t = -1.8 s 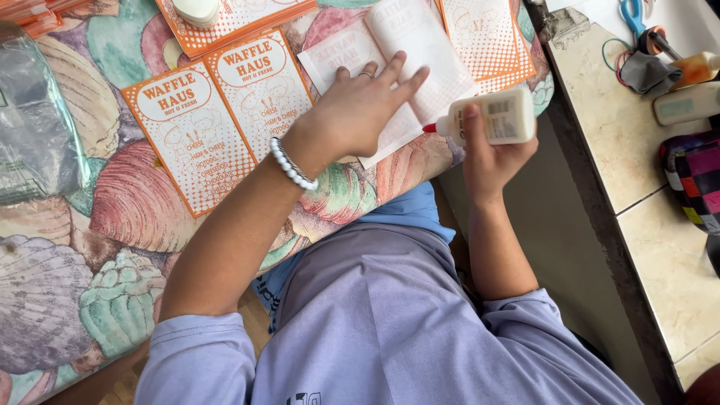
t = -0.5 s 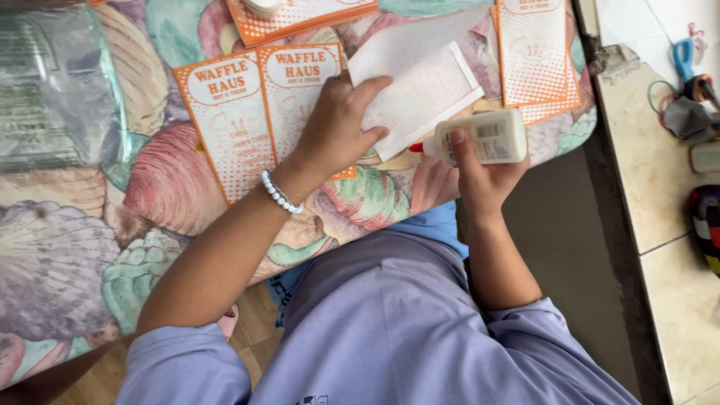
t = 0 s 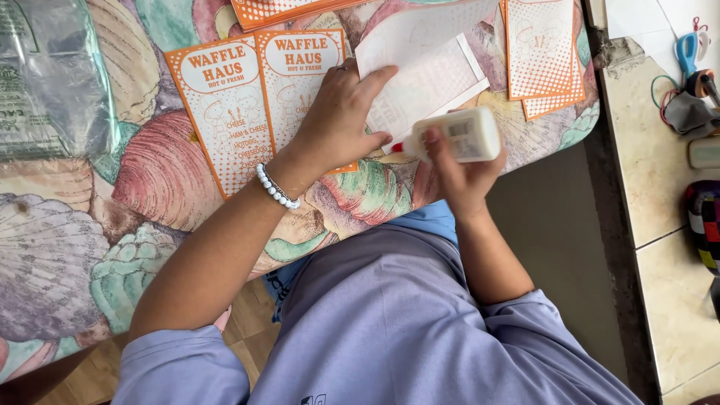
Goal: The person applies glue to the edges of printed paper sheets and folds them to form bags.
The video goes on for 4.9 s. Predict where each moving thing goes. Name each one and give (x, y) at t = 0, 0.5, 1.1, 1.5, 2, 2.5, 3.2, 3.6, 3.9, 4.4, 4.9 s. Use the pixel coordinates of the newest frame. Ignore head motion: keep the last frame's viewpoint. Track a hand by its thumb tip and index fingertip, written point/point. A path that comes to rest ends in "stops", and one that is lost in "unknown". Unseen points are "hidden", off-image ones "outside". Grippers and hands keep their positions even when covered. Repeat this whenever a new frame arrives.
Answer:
white glue bottle with red tip: (452, 137) (445, 140) (478, 124) (480, 120) (501, 109) (544, 85) (572, 78) (671, 152) (662, 176) (654, 178) (654, 178)
orange and white Waffle Haus paper bag: (423, 70) (423, 69) (421, 70) (421, 69) (420, 69) (421, 70) (425, 70) (441, 87) (441, 96) (441, 98) (490, 180)
left hand: (389, 140)/(393, 67) (390, 140)/(392, 67) (388, 140)/(394, 68) (389, 140)/(392, 67) (389, 140)/(393, 67) (389, 140)/(394, 65) (387, 136)/(396, 68) (397, 193)/(400, 147) (443, 47)/(424, 56) (449, 77)/(459, 41) (485, 147)/(479, 134)
right hand: (432, 129)/(448, 121) (421, 134)/(439, 131) (459, 111)/(471, 108) (460, 111)/(474, 106) (481, 97)/(495, 104) (528, 71)/(550, 78) (560, 59)/(562, 71) (674, 153)/(695, 144) (667, 171)/(691, 187) (622, 154)/(670, 143) (520, 148)/(675, 88)

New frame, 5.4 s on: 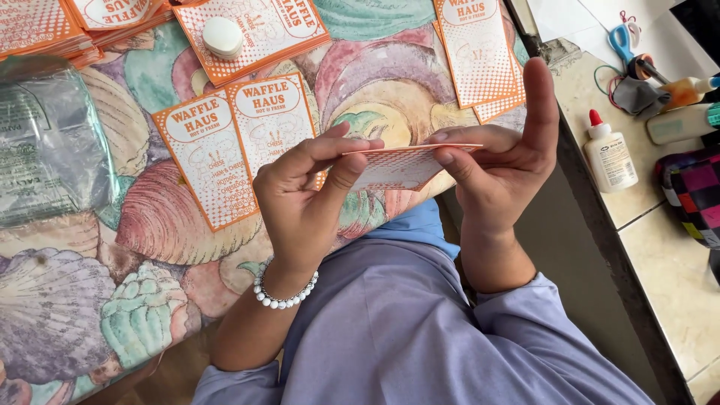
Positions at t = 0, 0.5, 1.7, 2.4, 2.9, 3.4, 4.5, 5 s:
orange and white Waffle Haus paper bag: (403, 165) (383, 166) (396, 166) (398, 163) (403, 173) (390, 175) (447, 165) (479, 75)
left hand: (359, 152)/(365, 147) (370, 155)/(370, 146) (309, 152)/(316, 147) (312, 149)/(318, 153) (366, 171)/(373, 152) (365, 196)/(368, 165) (400, 213)/(390, 168) (457, 61)/(418, 34)
right hand: (438, 150)/(542, 74) (389, 147)/(393, 140) (459, 133)/(519, 70) (454, 119)/(485, 95) (426, 137)/(423, 121) (396, 165)/(396, 141) (464, 170)/(510, 116) (479, 57)/(524, 13)

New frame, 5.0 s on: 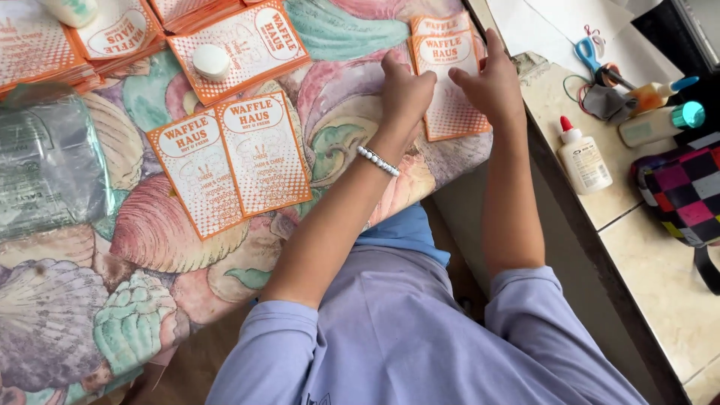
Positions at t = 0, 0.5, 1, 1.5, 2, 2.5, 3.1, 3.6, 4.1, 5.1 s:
white glue bottle with red tip: (583, 160) (583, 160) (583, 160) (583, 160) (583, 160) (583, 160) (583, 160) (583, 160) (584, 160) (449, 151)
orange and white Waffle Haus paper bag: (452, 88) (470, 44) (447, 68) (447, 79) stops
orange and white Waffle Haus paper bag: (263, 152) (263, 152) (263, 152) (257, 139) (301, 128) (320, 122) (323, 102) (335, 106) (340, 105) (333, 107)
stack of Waffle Haus paper bags: (449, 70) (470, 44) (447, 68) (447, 79) stops
left hand: (428, 75)/(393, 53) (455, 65)/(418, 17) (369, 135)/(372, 90) (293, 205)/(293, 186) (335, 166)/(347, 137) (311, 157)/(306, 156) (324, 163)/(332, 150) (316, 174)/(343, 157) (334, 181)/(348, 152) (316, 150)/(356, 136)
right hand: (453, 72)/(492, 30) (458, 65)/(481, 17) (466, 83)/(482, 33) (360, 158)/(361, 128) (348, 169)/(344, 134) (324, 155)/(344, 113) (381, 129)/(373, 112) (446, 129)/(456, 107) (566, 190)/(601, 156) (420, 153)/(443, 153)

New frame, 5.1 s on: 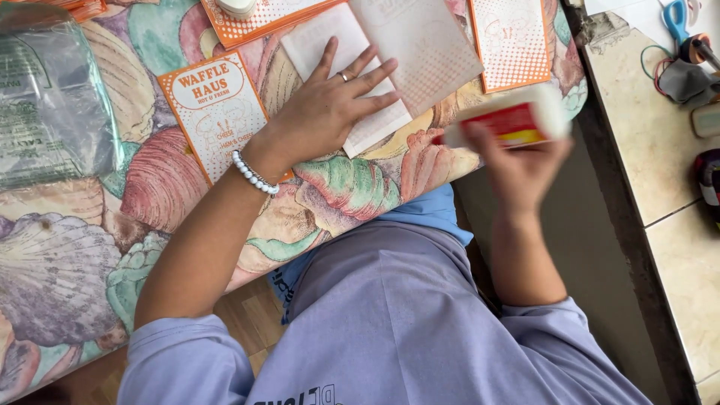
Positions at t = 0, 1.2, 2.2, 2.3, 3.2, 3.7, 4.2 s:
white glue bottle with red tip: (506, 123) (401, 116) (402, 124) (428, 105) (428, 104) (434, 101) (439, 102)
left hand: (350, 108)/(398, 95) (335, 145)/(374, 107) stops
right hand: (473, 122)/(498, 124) (396, 110)/(409, 123) (397, 116)/(415, 121) (427, 91)/(434, 109) (436, 90)/(440, 109) (440, 88)/(447, 99) (441, 91)/(447, 105)

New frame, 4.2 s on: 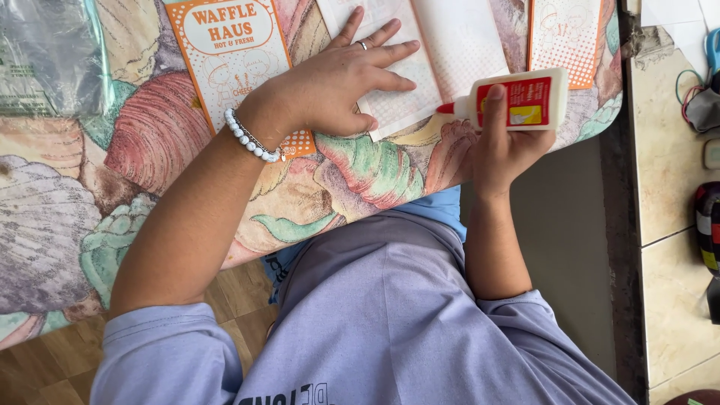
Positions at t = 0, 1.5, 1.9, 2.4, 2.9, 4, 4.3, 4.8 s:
white glue bottle with red tip: (513, 102) (475, 146) (470, 144) (488, 134) (506, 129) (539, 111) (570, 99) (581, 91)
orange and white Waffle Haus paper bag: (420, 47) (402, 60) (401, 55) (396, 54) stops
left hand: (365, 127)/(413, 91) (380, 141)/(397, 123) (384, 140)/(405, 110) (374, 149)/(401, 114) stops
right hand: (497, 87)/(498, 103) (435, 144)/(458, 131) (436, 136)/(454, 136) (460, 119)/(465, 132) (478, 112)/(480, 132) (515, 94)/(512, 110) (545, 82)/(543, 94) (559, 73)/(556, 88)

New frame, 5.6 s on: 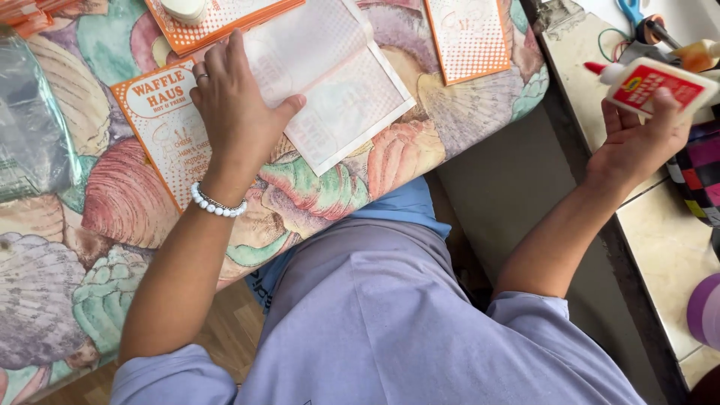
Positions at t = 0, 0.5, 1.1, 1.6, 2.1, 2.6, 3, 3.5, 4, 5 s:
white glue bottle with red tip: (657, 88) (608, 100) stops
orange and white Waffle Haus paper bag: (321, 77) (351, 80) (366, 107) (368, 95) (337, 137) (327, 134) (328, 145) (332, 134) (351, 134) (356, 144)
left hand: (301, 100)/(234, 33) (301, 92)/outside (337, 105)/(331, 63) (338, 136)/(329, 127) (296, 110)/(293, 99) (280, 120)/(276, 110) (285, 121)/(285, 120) (261, 127)/(258, 120) (279, 114)/(278, 110) (251, 139)/(235, 109)
right hand: (657, 96)/(674, 76) (618, 99)/(643, 100) (645, 82)/(685, 79) (438, 118)/(494, 24) (368, 121)/(426, 10) (366, 100)/outside (331, 136)/(339, 62) (361, 128)/(380, 52) (408, 118)/(448, 34) (385, 76)/(383, 75)

